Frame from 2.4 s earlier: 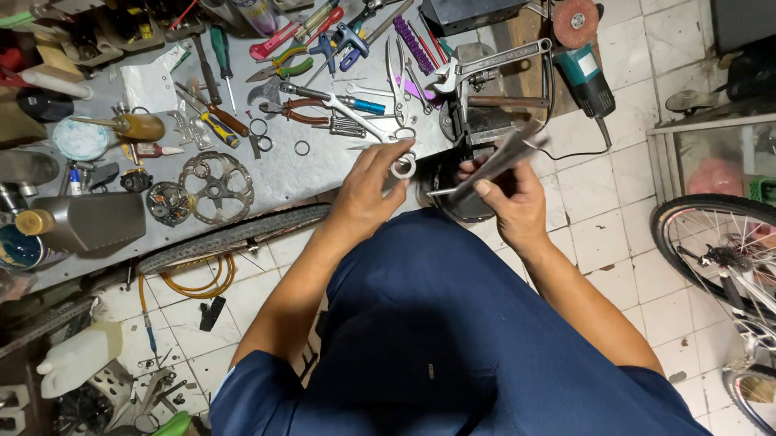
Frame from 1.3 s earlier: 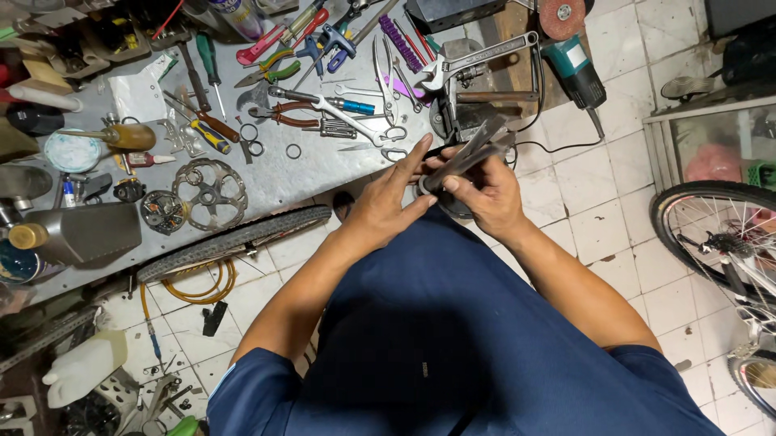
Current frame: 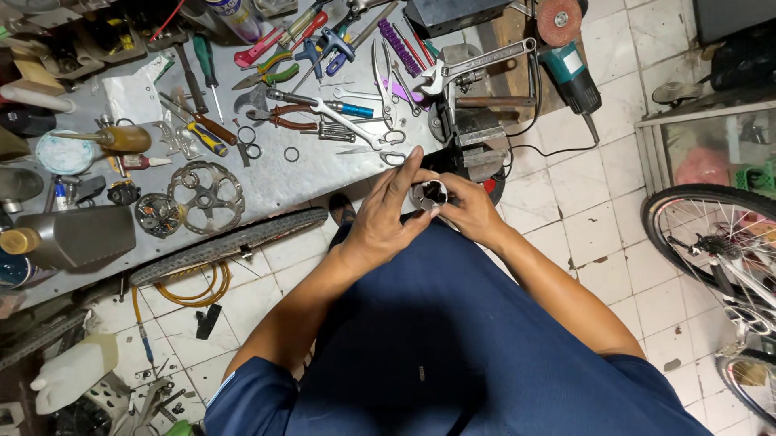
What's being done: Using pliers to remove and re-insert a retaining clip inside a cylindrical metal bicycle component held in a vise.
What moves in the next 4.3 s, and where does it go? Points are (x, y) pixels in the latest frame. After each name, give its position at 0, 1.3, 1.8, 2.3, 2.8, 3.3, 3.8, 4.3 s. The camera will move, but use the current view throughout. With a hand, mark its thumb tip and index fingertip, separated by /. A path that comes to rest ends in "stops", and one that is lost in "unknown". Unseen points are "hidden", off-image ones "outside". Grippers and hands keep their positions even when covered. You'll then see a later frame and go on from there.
slotted metal tube with flared end: (430, 194) (318, 148) (266, 151) (298, 162) (337, 178) (373, 178) (432, 185) (409, 187)
small silver metal ring: hidden hidden (332, 177) (353, 181) (375, 187) (399, 192) hidden hidden
left hand: (436, 206)/(419, 147) (336, 160)/(339, 154) (271, 162)/(277, 165) (303, 189)/(300, 184) (341, 191)/(337, 183) (380, 196)/(376, 194) (432, 196)/(424, 181) (417, 186)/(409, 179)
right hand: (425, 203)/(429, 187) (351, 170)/(349, 170) (323, 181)/(334, 179) (296, 146)/(297, 151) (330, 184)/(334, 160) (406, 189)/(401, 181) (436, 199)/(430, 157) (434, 191)/(426, 166)

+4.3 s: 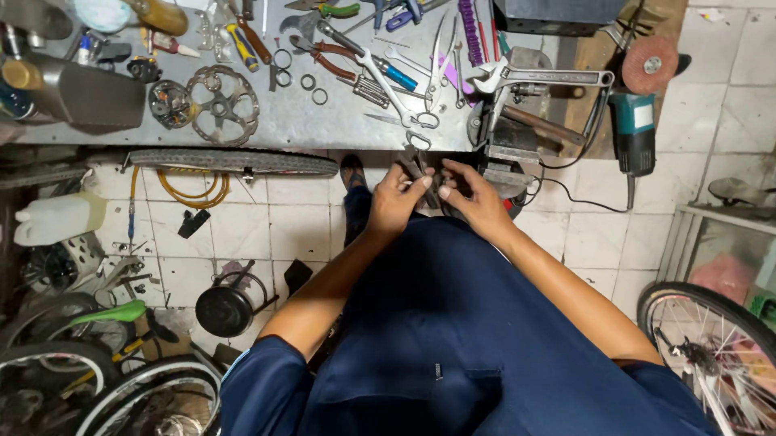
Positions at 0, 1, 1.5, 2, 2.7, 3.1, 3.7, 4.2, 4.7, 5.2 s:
slotted metal tube with flared end: (420, 176) (442, 160) (346, 172) (222, 186) (133, 188) (99, 163) (102, 158) (86, 160) (100, 157) (42, 136)
small silver metal ring: hidden hidden hidden hidden (218, 156) (138, 100) hidden hidden hidden hidden
left hand: (429, 178)/(424, 167) (426, 147)/(428, 140) (348, 157)/(351, 146) (219, 172)/(235, 169) (110, 173)/(135, 178) (87, 141)/(114, 154) (84, 145)/(114, 164) (83, 144)/(87, 163) (129, 138)/(93, 149) (63, 112)/(42, 131)
right hand: (442, 189)/(446, 161) (458, 173)/(449, 175) (359, 191)/(360, 186) (224, 197)/(242, 190) (201, 157)/(222, 158) (129, 99)/(143, 103) outside outside outside unknown

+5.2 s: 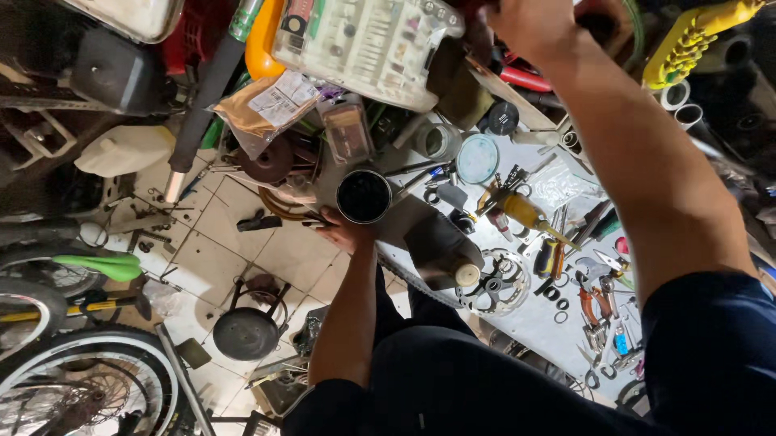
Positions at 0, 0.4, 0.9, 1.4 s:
slotted metal tube with flared end: (320, 219) (318, 220) (315, 212) (302, 233)
pale gray rectangular bar: (410, 131) (412, 141) (417, 158) (422, 180)
left hand: (359, 213)/(321, 211) (322, 212)/(321, 224) (328, 207)/(314, 218) (313, 235)/(305, 235)

